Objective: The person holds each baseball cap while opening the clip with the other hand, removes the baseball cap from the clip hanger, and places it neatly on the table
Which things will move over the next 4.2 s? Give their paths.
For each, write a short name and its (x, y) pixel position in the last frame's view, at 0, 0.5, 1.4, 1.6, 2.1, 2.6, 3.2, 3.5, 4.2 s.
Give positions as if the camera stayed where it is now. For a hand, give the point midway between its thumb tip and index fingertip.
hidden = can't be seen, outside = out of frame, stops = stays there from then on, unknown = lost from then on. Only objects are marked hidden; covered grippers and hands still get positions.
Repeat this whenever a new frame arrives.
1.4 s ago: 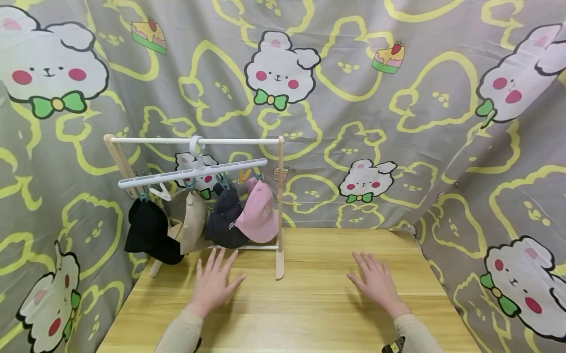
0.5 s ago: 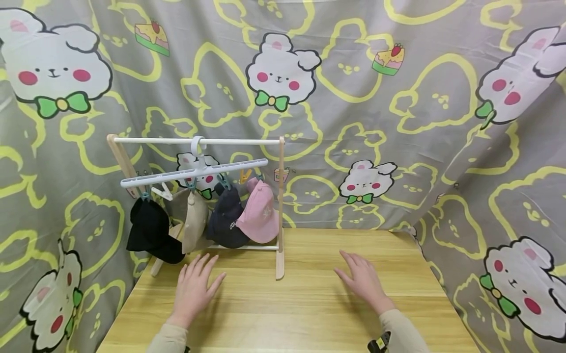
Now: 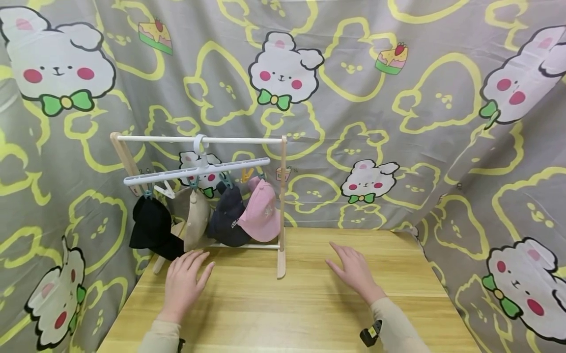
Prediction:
left hand: (208, 261) (196, 247) (167, 212) (158, 202) (139, 180) (124, 160) (114, 135) (115, 127) (123, 130)
right hand: (329, 253) (320, 238) (304, 206) (298, 197) (289, 176) (285, 155) (273, 139) stops

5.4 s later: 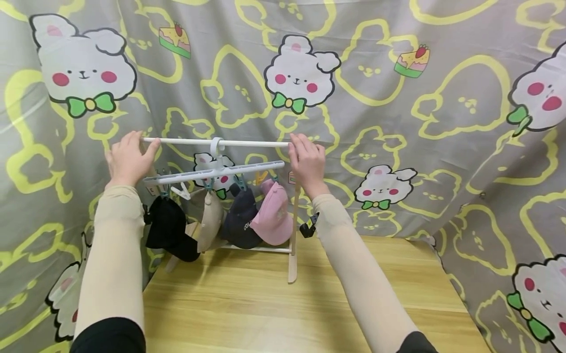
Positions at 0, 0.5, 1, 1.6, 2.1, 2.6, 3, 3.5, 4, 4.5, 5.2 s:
wooden hanging rack: (225, 143) (231, 144) (240, 145) (259, 146) (269, 145) (276, 146) (281, 146) (295, 146) (311, 146) (325, 147) (339, 146)
pale blue clip hanger: (217, 173) (221, 174) (233, 174) (250, 175) (260, 175) (266, 176) (270, 176) (284, 177) (300, 177) (311, 176) (324, 177)
black baseball cap: (169, 228) (176, 231) (182, 232) (201, 235) (209, 235) (212, 235) (217, 234) (229, 232) (243, 232) (253, 231) (266, 230)
left hand: (145, 133) (150, 136) (162, 139) (178, 140) (189, 140) (195, 140) (199, 140) (214, 140) (230, 142) (243, 143) (258, 143)
right hand: (291, 138) (298, 139) (310, 140) (329, 142) (341, 144) (348, 143) (353, 144) (369, 143) (385, 144) (399, 145) (415, 144)

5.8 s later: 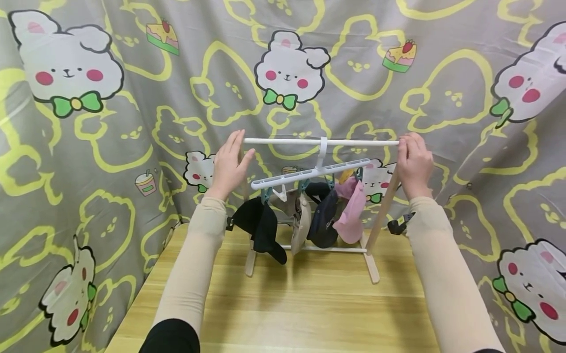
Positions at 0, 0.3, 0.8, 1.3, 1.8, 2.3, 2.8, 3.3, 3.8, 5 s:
left hand: (248, 139) (247, 140) (244, 158) (240, 174) (244, 183) (247, 193) (251, 201) (255, 209) (262, 217) (276, 232)
right hand: (405, 138) (404, 138) (403, 139) (404, 136) (408, 143) (408, 152) (399, 168) (385, 182) (373, 185) (335, 190)

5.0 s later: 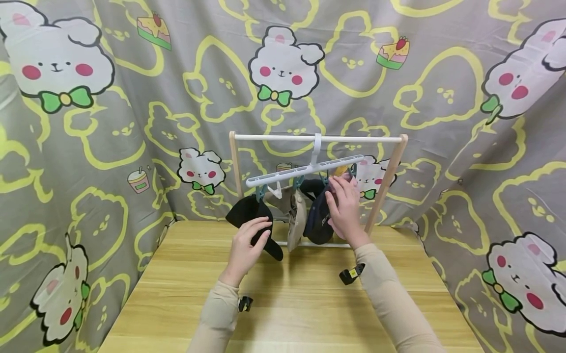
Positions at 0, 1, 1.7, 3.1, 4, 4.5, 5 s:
left hand: (270, 229) (273, 231) (273, 227) (264, 234) (263, 238) stops
right hand: (330, 186) (288, 193) (270, 200) (261, 203) stops

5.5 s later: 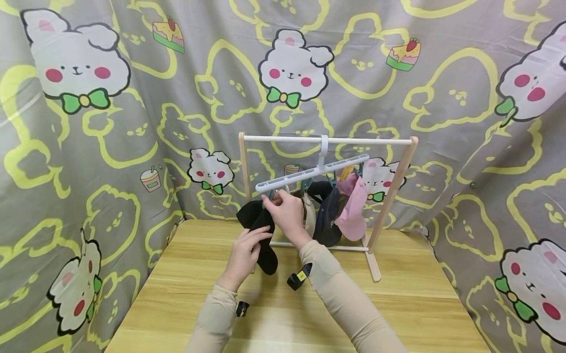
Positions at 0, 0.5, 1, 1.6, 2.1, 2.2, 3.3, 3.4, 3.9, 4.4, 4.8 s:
black baseball cap: (258, 223) (258, 221) (258, 220) (258, 220) (255, 248) (254, 247) (252, 247) (251, 247) (244, 252) (238, 257) (232, 260)
left hand: (265, 239) (262, 236) (261, 235) (262, 236) (254, 237) (254, 236) (249, 236) (247, 237) (239, 241) (233, 246) (223, 250)

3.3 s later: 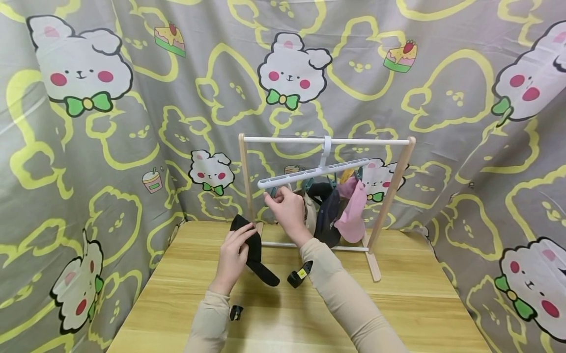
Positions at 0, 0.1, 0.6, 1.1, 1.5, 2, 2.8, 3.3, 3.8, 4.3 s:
black baseball cap: (252, 247) (251, 247) (244, 252) (238, 257) (232, 260) (222, 267) (220, 273) (219, 278) stops
left hand: (249, 236) (247, 236) (239, 240) (233, 246) (223, 250) (208, 261) (200, 272) (197, 273) stops

